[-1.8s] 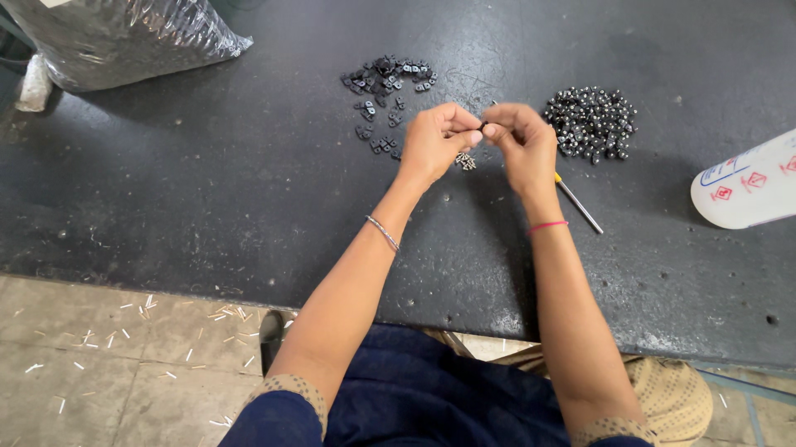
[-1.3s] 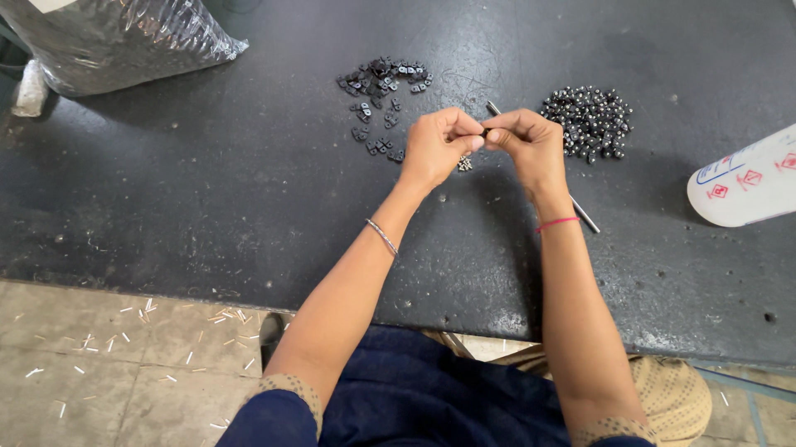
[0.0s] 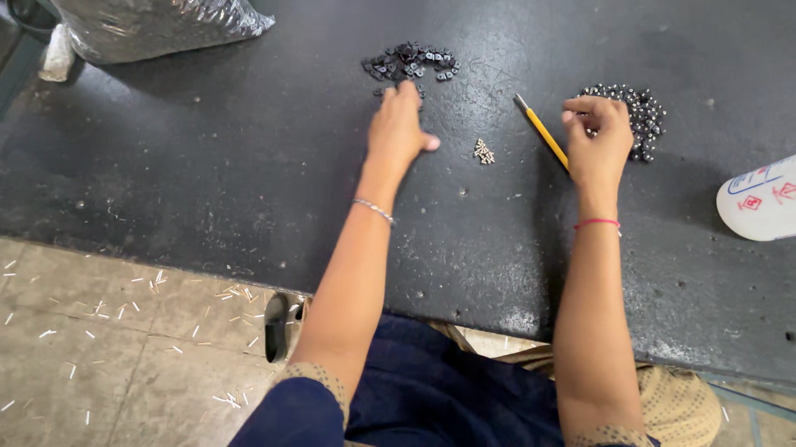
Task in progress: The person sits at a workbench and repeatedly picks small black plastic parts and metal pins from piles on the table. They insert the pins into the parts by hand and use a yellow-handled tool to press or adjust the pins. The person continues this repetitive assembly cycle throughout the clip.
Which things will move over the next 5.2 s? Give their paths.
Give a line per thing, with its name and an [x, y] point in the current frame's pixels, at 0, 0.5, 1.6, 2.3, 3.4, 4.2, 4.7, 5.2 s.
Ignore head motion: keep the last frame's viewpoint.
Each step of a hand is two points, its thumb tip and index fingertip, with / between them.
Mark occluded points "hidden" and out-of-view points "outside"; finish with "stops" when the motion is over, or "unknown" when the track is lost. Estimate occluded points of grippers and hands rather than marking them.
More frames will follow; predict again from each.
small black plastic part: hidden hidden hidden [479, 104] [502, 119] [465, 80] [483, 85] [499, 106]
left hand: [434, 144]/[414, 100] [394, 90]/[393, 70] [453, 102]/[451, 101] [474, 112]/[478, 99] [493, 124]/[494, 117] [462, 81]/[461, 76] [477, 93]/[483, 79] [492, 113]/[490, 106]
right hand: [569, 116]/[571, 105] [549, 120]/[550, 111] [486, 145]/[483, 130] [505, 123]/[505, 115] [506, 122]/[513, 115] [471, 146]/[477, 135] [499, 117]/[500, 114] [509, 111]/[513, 107]

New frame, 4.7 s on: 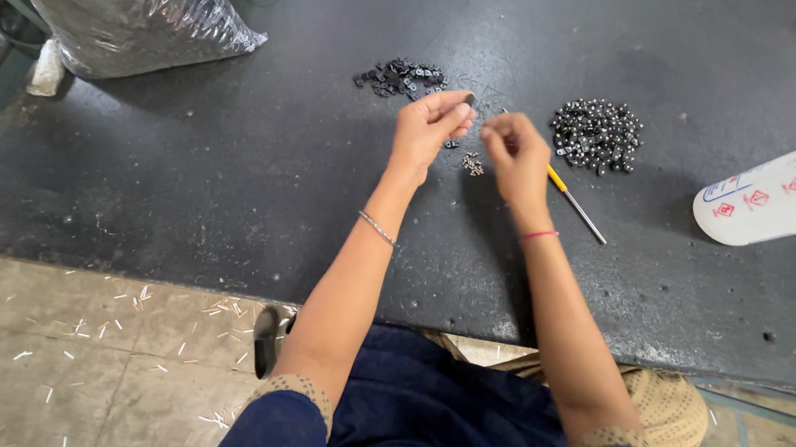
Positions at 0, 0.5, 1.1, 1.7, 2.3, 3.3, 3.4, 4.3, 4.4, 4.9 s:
small black plastic part: [470, 99] [486, 119] [491, 126] [494, 137] hidden hidden hidden hidden hidden hidden
small black plastic part: hidden hidden hidden hidden hidden [465, 123] [468, 123] [485, 131] [485, 130] [490, 139]
left hand: [465, 107]/[470, 94] [480, 126]/[477, 120] [487, 132]/[484, 127] [489, 141]/[488, 135] [441, 122]/[440, 115] [463, 131]/[461, 115] [465, 131]/[464, 117] [479, 137]/[474, 130] [481, 136]/[477, 129] [482, 143]/[484, 136]
right hand: [486, 130]/[488, 127] [496, 124]/[500, 120] [496, 129]/[501, 124] [495, 136]/[497, 130] [582, 120]/[591, 105] [497, 134]/[498, 126] [498, 129]/[497, 123] [490, 135]/[494, 127] stops

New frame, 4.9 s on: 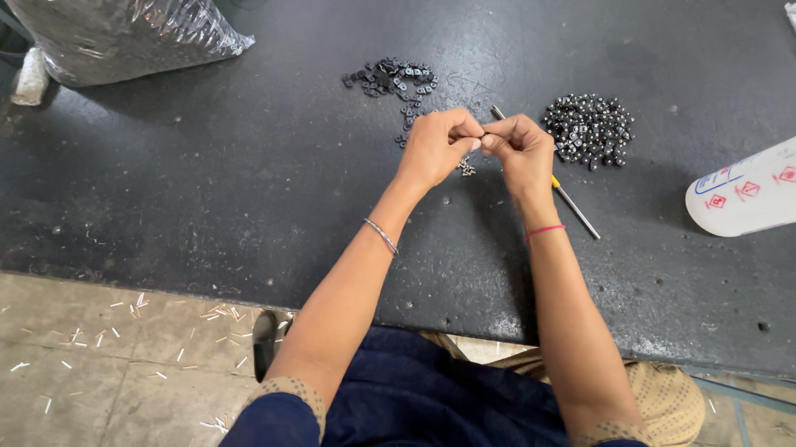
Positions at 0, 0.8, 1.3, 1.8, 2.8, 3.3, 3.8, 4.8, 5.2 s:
small black plastic part: [483, 137] [453, 96] [472, 118] [478, 124] [488, 126] hidden hidden hidden hidden
left hand: [475, 140]/[476, 134] [454, 102]/[454, 94] [468, 128]/[464, 119] [475, 133]/[471, 125] [477, 135]/[478, 124] [425, 119]/[422, 117] [429, 125]/[423, 122] [434, 138]/[429, 130] [442, 125]/[440, 111]
right hand: [484, 137]/[487, 129] [464, 156]/[464, 144] [486, 125]/[490, 121] [486, 124]/[491, 122] [501, 122]/[502, 123] [541, 112]/[543, 109] [463, 153]/[459, 140] [456, 156]/[452, 144] [457, 152]/[456, 147]

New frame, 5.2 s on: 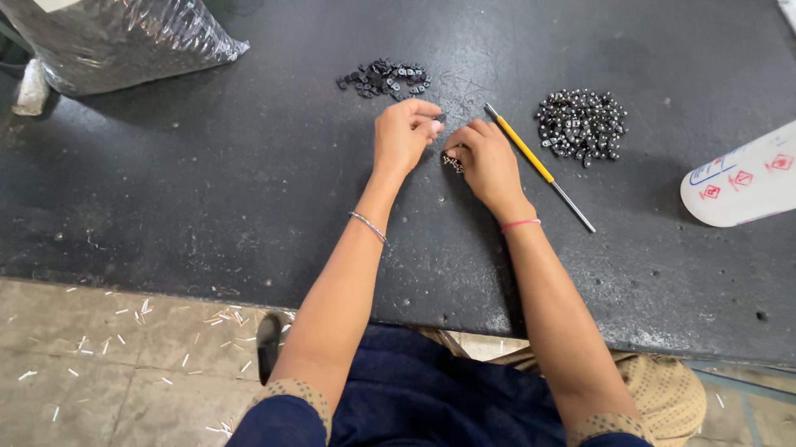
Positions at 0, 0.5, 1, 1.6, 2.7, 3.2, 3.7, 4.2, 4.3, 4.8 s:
small black plastic part: [442, 118] [463, 122] [465, 125] [478, 126] [473, 120] [475, 124] [481, 136] stops
left hand: [437, 124]/[435, 111] [458, 129]/[454, 121] [459, 134]/[457, 126] [474, 132]/[470, 127] [467, 128]/[466, 118] [471, 131]/[469, 123] [476, 142]/[474, 135] [475, 135]/[472, 129] [478, 137]/[477, 132] [482, 142]/[478, 138]
right hand: [453, 150]/[452, 145] [469, 126]/[476, 122] [470, 127]/[480, 120] [481, 126]/[484, 126] [482, 125]/[487, 121] [481, 126]/[489, 124] [486, 134]/[487, 131] [483, 128]/[483, 125] [485, 127]/[488, 128] [486, 127]/[493, 131]

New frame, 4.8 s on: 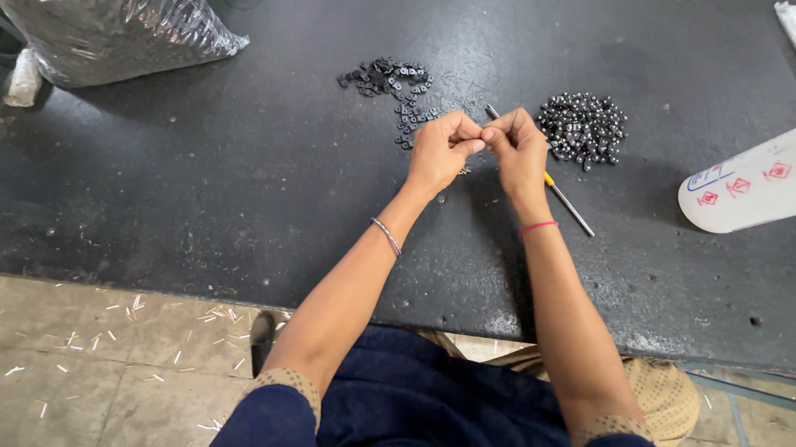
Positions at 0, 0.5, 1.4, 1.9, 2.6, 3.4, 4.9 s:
small black plastic part: hidden hidden hidden hidden hidden [474, 123] [476, 106]
left hand: [482, 143]/[478, 139] [464, 128]/[464, 118] [436, 125]/[428, 119] [438, 124]/[428, 119] [446, 108]/[439, 105] [468, 128]/[469, 122] [468, 113]/[468, 107]
right hand: [486, 128]/[493, 133] [494, 119]/[499, 125] [477, 150]/[478, 141] [472, 177]/[471, 159] [469, 153]/[471, 146] [482, 129]/[487, 123] [483, 130]/[482, 121]

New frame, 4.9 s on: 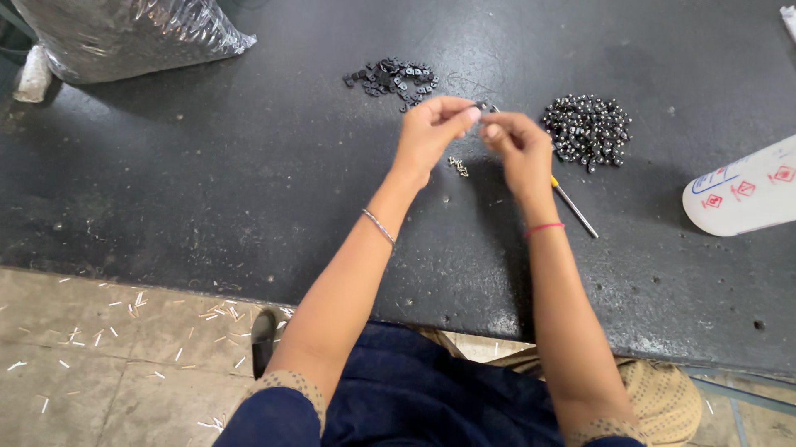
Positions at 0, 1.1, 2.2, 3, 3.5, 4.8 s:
small black plastic part: [480, 107] [467, 117] [483, 129] [485, 134] hidden hidden
left hand: [473, 114]/[472, 108] [465, 126]/[461, 118] [479, 136]/[477, 126] [484, 141]/[484, 134] [427, 112]/[433, 99] [465, 127]/[465, 116]
right hand: [487, 131]/[486, 122] [481, 138]/[483, 134] [488, 130]/[492, 128] [489, 134]/[493, 132] [555, 115]/[559, 104] [477, 127]/[486, 123]

